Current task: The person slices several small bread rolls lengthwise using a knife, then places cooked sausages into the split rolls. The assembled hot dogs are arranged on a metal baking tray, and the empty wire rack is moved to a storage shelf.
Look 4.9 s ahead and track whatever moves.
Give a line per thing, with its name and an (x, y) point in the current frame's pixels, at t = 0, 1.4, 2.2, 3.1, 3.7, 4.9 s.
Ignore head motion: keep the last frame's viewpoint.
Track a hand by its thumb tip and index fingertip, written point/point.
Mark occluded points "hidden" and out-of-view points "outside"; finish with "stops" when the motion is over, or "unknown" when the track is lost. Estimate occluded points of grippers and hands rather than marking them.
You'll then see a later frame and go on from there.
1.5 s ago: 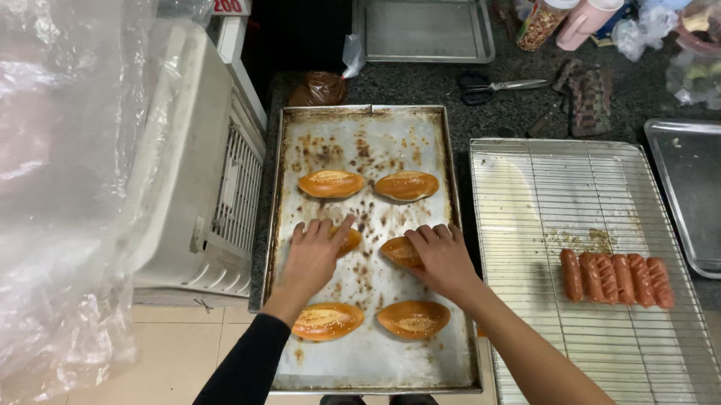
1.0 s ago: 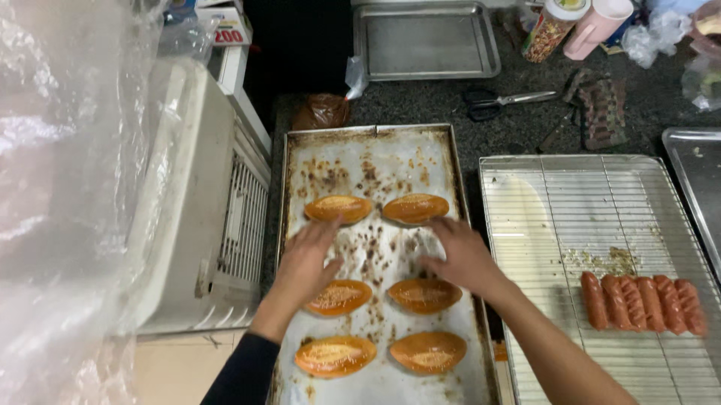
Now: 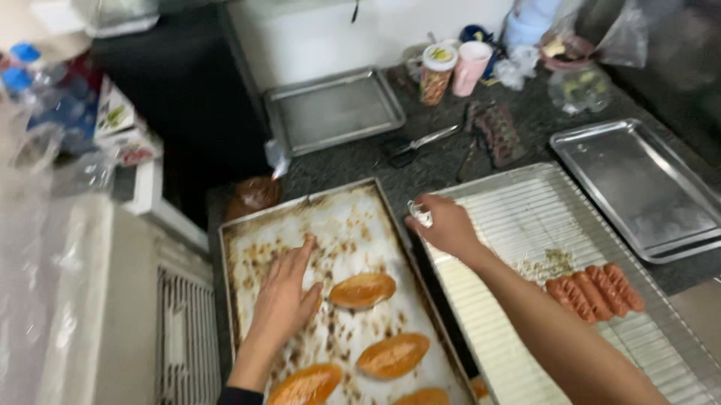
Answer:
long bread knife: hidden (416, 148) (223, 361) (214, 328) (322, 288) (263, 344)
small sesame bread roll: hidden (289, 314) (289, 304) (290, 311) (323, 312) (270, 351)
left hand: (319, 285)/(308, 235) (367, 210)/(371, 201) outside (233, 391)/(237, 391) (344, 382)/(327, 383) outside
right hand: (408, 220)/(418, 203) (401, 210)/(404, 203) (283, 271)/(293, 266) (292, 272)/(274, 290) (345, 248)/(303, 273) (293, 278)/(257, 300)

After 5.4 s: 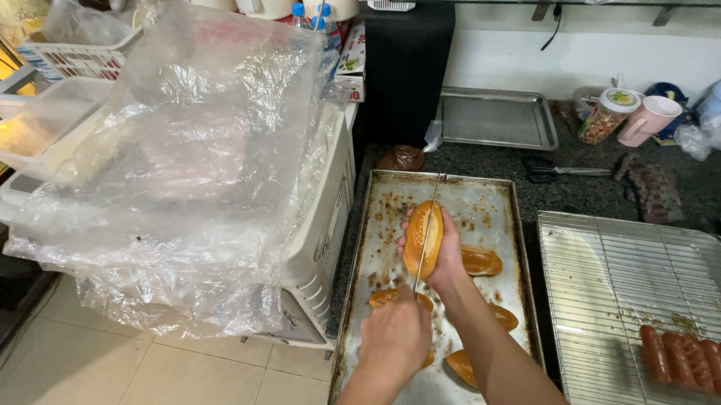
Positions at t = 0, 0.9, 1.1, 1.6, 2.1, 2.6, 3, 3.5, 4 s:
long bread knife: (426, 241) (433, 266) (431, 271) (422, 283) (352, 254) (377, 255) (411, 252) (412, 265) (445, 249)
small sesame bread roll: (422, 240) (443, 224) (442, 227) (474, 208) (378, 256) (386, 256) stops
small sesame bread roll: (479, 261) (479, 261) (479, 261) (479, 261) (479, 261) (479, 261) (465, 275) (462, 295) (490, 244)
left hand: (425, 305)/(409, 304) (430, 308)/(417, 308) (431, 307)/(417, 307) (393, 341)/(387, 338) (348, 302)/(349, 302) (372, 297)/(370, 295) (406, 296)/(402, 295) (408, 311)/(402, 310) (438, 305)/(430, 310)
right hand: (442, 209)/(410, 212) (459, 196)/(430, 199) (459, 199)/(427, 200) (493, 185)/(471, 181) (385, 229)/(387, 233) (459, 220)/(461, 229) (457, 257)/(458, 261) (442, 282)/(447, 280) (495, 223)/(464, 227)

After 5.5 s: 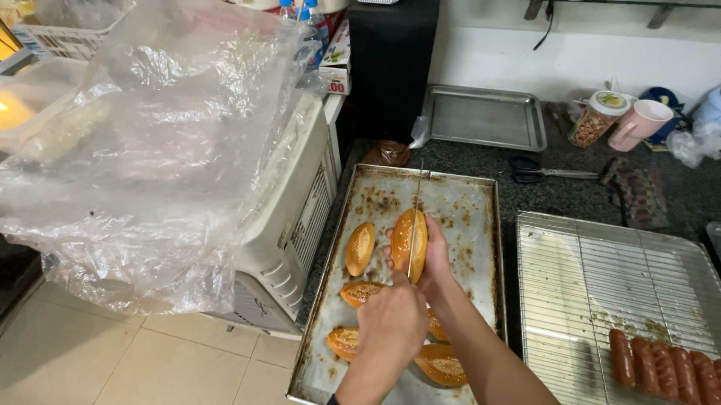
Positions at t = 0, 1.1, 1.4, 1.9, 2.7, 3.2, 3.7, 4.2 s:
long bread knife: (413, 231) (419, 269) (418, 276) (421, 291) (329, 253) (327, 264) (329, 257) (379, 229)
small sesame bread roll: (409, 244) (427, 231) (430, 230) (466, 210) (391, 258) stops
small sesame bread roll: (363, 294) (363, 294) (363, 294) (363, 294) (363, 294) (356, 293) (359, 310) (427, 249)
left hand: (416, 295)/(399, 291) (421, 301)/(408, 300) (423, 307)/(408, 309) (405, 341)/(396, 333) (313, 300)/(315, 291) (308, 301)/(314, 292) (310, 306)/(316, 295) (358, 297)/(356, 291)
right hand: (430, 214)/(400, 220) (450, 201)/(417, 205) (451, 201)/(420, 204) (488, 189)/(458, 186) (404, 229)/(415, 225) (352, 276)/(364, 284) (352, 313)/(361, 309) (447, 222)/(417, 223)

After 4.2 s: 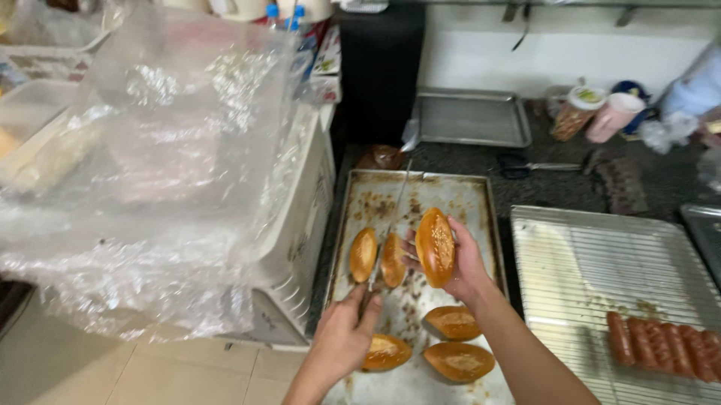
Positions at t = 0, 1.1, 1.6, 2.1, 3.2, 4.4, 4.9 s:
long bread knife: (390, 231) (462, 238) (462, 232) (456, 282) (461, 290) (398, 294) (408, 308)
small sesame bread roll: (435, 246) (453, 249) (452, 246) (465, 235) (500, 220) (426, 259) (426, 259)
left hand: (376, 299)/(371, 293) (456, 303)/(439, 298) (459, 304)/(443, 304) (457, 312)/(441, 313) (434, 355)/(424, 344) (378, 331)/(376, 332) (400, 349)/(395, 348)
right hand: (450, 219)/(420, 222) (472, 214)/(439, 215) (473, 211)/(442, 214) (479, 206)/(447, 208) (519, 201)/(496, 197) (452, 293)/(454, 307) (449, 304)/(448, 307)

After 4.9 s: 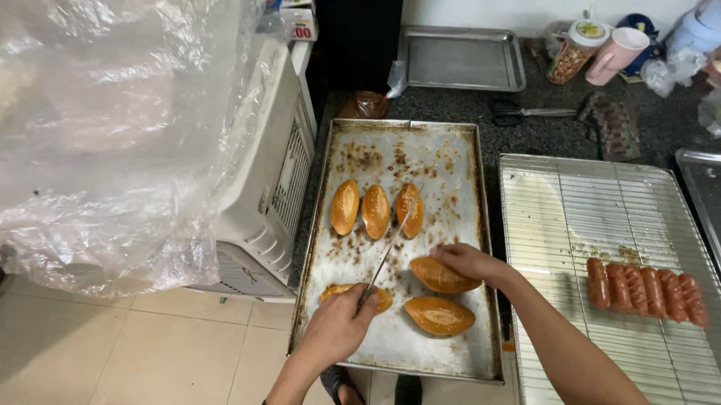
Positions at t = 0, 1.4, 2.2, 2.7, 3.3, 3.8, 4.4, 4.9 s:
long bread knife: (385, 258) (514, 220) (510, 222) (510, 241) (501, 284) (506, 276) (384, 250) (353, 267)
small sesame bread roll: (445, 273) (508, 238) (510, 235) (517, 221) (527, 218) (530, 213) (448, 214) (447, 211)
left hand: (375, 298)/(372, 296) (507, 295)/(487, 292) (502, 309)/(483, 310) (504, 307)/(484, 310) (503, 316)/(483, 316) (501, 319)/(483, 319) (374, 307)/(366, 302) (352, 314)/(343, 306)
right hand: (431, 254)/(432, 257) (514, 194)/(480, 199) (515, 186)/(484, 193) (521, 177)/(490, 184) (526, 180)/(500, 184) (536, 176)/(512, 176) (458, 185)/(449, 188) (441, 174)/(444, 182)

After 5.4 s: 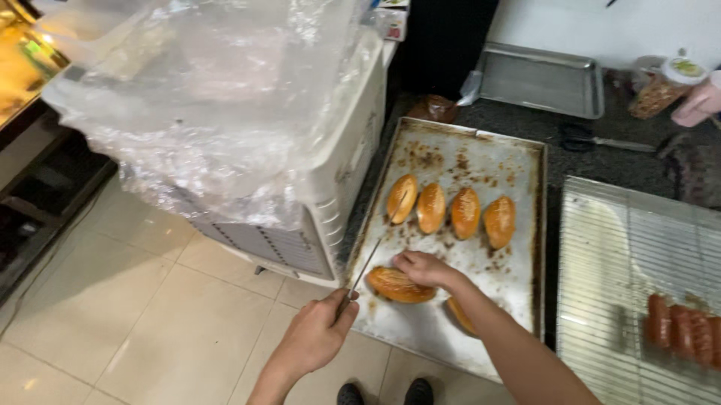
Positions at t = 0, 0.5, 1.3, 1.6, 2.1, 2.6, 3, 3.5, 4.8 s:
long bread knife: (372, 253) (356, 246) (514, 216) (499, 222) (477, 226) (475, 243) (478, 250) (472, 287) (401, 299)
small sesame bread roll: (401, 285) (396, 279) (502, 235) (492, 240) (473, 241) (475, 245) (482, 244) (491, 242) (510, 218)
left hand: (354, 304)/(352, 298) (330, 302)/(334, 294) (492, 296)/(473, 288) (486, 297)/(466, 291) (466, 304)/(449, 301) (471, 312)/(449, 304) (476, 311)/(456, 308) (476, 314)/(456, 316) (387, 351)/(388, 334)
right hand: (392, 260)/(397, 263) (398, 255)/(398, 262) (526, 200)/(478, 194) (511, 205)/(469, 197) (491, 206)/(452, 203) (493, 211)/(455, 207) (498, 210)/(459, 206) (507, 204)/(468, 202) (520, 196)/(496, 192)

